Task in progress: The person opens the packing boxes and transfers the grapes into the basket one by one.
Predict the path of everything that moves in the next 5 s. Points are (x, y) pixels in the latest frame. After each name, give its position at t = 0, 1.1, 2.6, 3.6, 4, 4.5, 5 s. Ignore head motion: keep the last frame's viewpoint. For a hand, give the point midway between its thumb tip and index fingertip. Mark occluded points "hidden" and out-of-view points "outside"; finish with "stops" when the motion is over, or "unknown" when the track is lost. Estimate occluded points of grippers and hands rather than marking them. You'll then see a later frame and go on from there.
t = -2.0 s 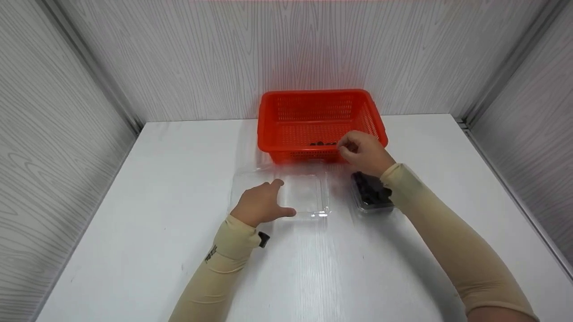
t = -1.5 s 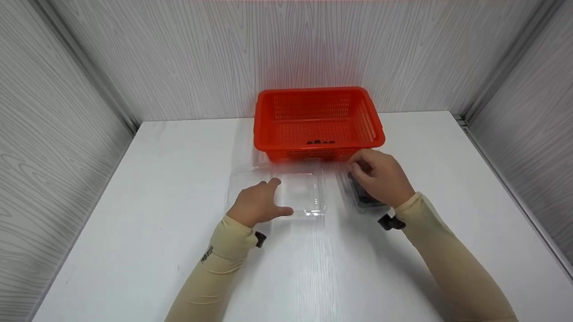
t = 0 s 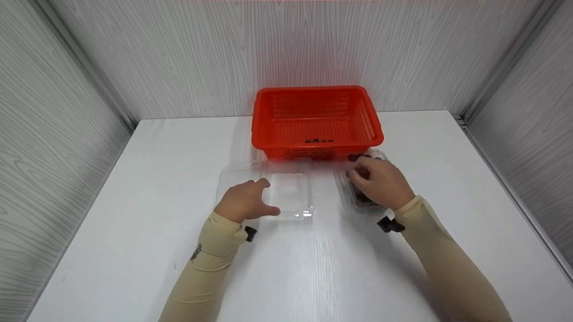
empty clear plastic clamshell box: (265, 190) (261, 190) (259, 189) (251, 190) (246, 193) (243, 187) (243, 187)
clear plastic clamshell grape box: (366, 183) (365, 184) (355, 185) (331, 185) (326, 187) stops
bunch of dark grapes: (365, 182) (365, 183) (354, 184) (331, 183) (326, 185) stops
left hand: (271, 194) (268, 195) (318, 187) (311, 189) (309, 191) stops
right hand: (347, 171) (350, 171) (348, 177) (343, 173) (337, 177) (341, 193) (338, 198)

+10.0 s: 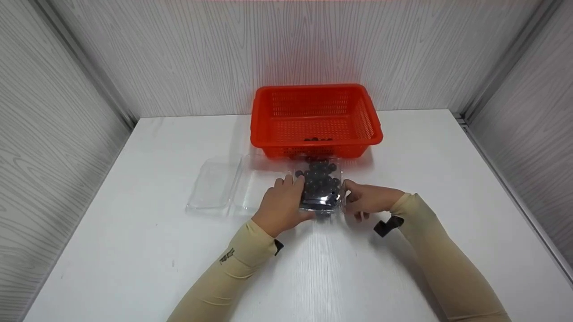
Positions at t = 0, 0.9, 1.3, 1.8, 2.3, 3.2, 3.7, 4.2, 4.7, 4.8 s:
left hand: (304, 194) (304, 193) (304, 194) (304, 194) (306, 192) (306, 191) (305, 190) (311, 188) (332, 191) (333, 190)

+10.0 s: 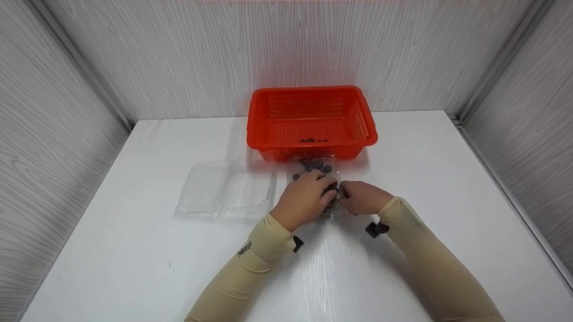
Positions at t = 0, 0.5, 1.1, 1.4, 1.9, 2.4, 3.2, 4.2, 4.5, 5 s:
left hand: (331, 183) (345, 185) (310, 183) (292, 182) (270, 187) (261, 191) (273, 189) (296, 201) stops
right hand: (337, 198) (336, 194) (344, 199) (345, 200) (345, 201) (345, 202) (339, 185) (319, 186) stops

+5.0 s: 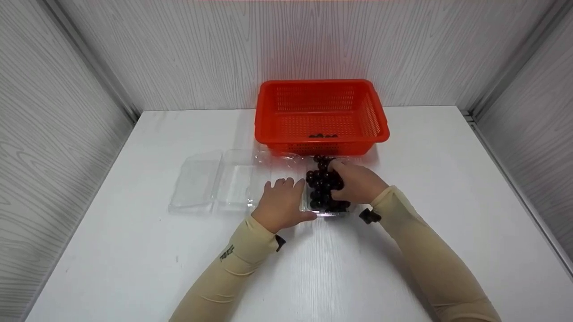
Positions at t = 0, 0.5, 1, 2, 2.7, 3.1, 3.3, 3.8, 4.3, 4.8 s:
bunch of dark grapes: (327, 184) (328, 185) (328, 186) (329, 179) (329, 177) (328, 175) (329, 174) (332, 166) (335, 161) (335, 159)
right hand: (327, 180) (327, 180) (328, 179) (331, 168) (331, 165) (331, 163) (333, 161) (334, 156) (337, 152) (337, 150)

